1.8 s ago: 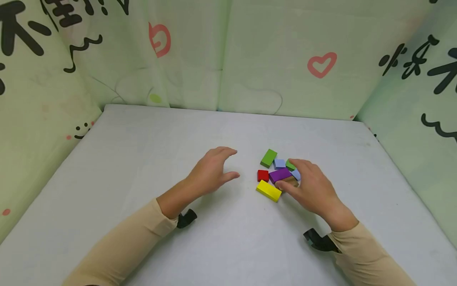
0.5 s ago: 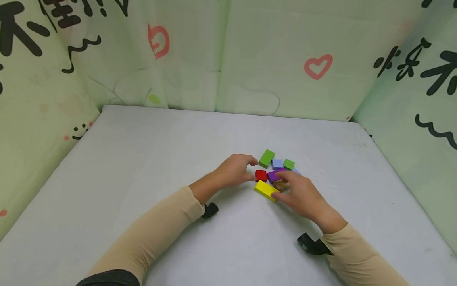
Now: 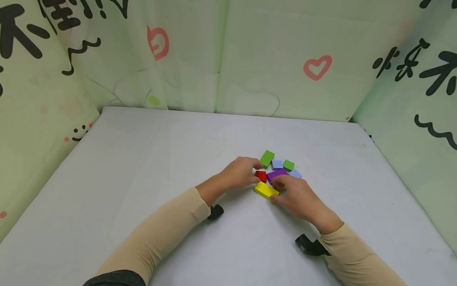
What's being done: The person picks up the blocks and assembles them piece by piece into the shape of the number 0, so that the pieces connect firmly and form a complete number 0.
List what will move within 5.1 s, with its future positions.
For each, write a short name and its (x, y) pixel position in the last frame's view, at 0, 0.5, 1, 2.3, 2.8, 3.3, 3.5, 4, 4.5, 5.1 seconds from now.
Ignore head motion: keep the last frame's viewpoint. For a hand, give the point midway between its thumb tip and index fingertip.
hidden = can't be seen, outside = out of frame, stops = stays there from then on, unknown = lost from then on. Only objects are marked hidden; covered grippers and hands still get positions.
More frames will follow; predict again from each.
yellow rectangular block: (266, 191) (266, 190) (267, 190) (267, 196) (269, 199) (270, 203) (271, 205) (271, 207) (272, 208) (272, 211)
small red block: (261, 176) (261, 176) (262, 177) (258, 182) (258, 186) (259, 190) (259, 191) (259, 193) (259, 195) (260, 197)
left hand: (266, 174) (266, 174) (267, 174) (264, 181) (265, 185) (265, 190) (265, 191) (265, 193) (265, 196) (265, 198)
right hand: (276, 191) (276, 192) (275, 192) (275, 195) (275, 198) (277, 201) (278, 202) (279, 204) (279, 206) (279, 209)

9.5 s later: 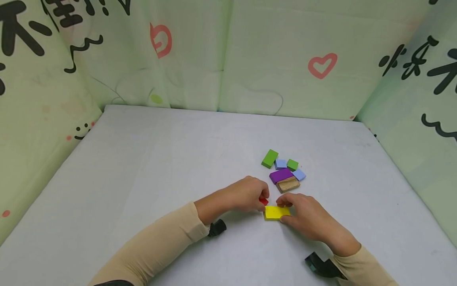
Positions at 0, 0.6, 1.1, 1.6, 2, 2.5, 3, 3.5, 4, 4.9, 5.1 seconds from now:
small light blue block: (299, 175) (299, 175) (299, 175) (299, 175) (299, 175) (299, 175) (299, 174) (299, 174) (300, 175) (306, 182) (306, 183)
right hand: (283, 212) (283, 210) (285, 208) (304, 184) (304, 173) (305, 173) (304, 173) (304, 173) (306, 175) (311, 181) (312, 182)

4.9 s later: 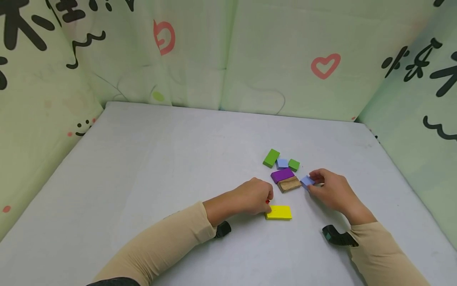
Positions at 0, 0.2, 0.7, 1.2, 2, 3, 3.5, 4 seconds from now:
small light blue block: (307, 182) (308, 184) (309, 188) (310, 191) (307, 193) (301, 196) (297, 196) (294, 197)
right hand: (312, 181) (313, 182) (315, 185) (316, 189) (313, 192) (308, 193) (303, 194) (300, 195)

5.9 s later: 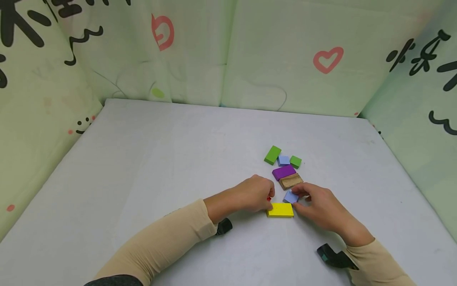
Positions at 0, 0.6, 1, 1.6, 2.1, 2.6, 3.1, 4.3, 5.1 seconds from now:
natural wood block: (291, 181) (291, 181) (291, 181) (291, 181) (291, 181) (288, 178) (284, 176) (281, 175) (287, 178)
purple rectangular block: (284, 172) (284, 172) (284, 172) (284, 172) (284, 172) (281, 170) (275, 168) (267, 167) (267, 167)
right hand: (297, 197) (298, 195) (301, 186) (300, 183) (297, 181) (294, 179) (290, 174) (287, 173) (292, 174)

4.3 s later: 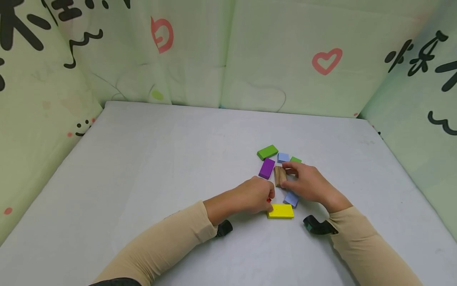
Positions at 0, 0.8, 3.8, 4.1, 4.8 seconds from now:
natural wood block: (281, 176) (287, 179) hidden hidden (292, 183)

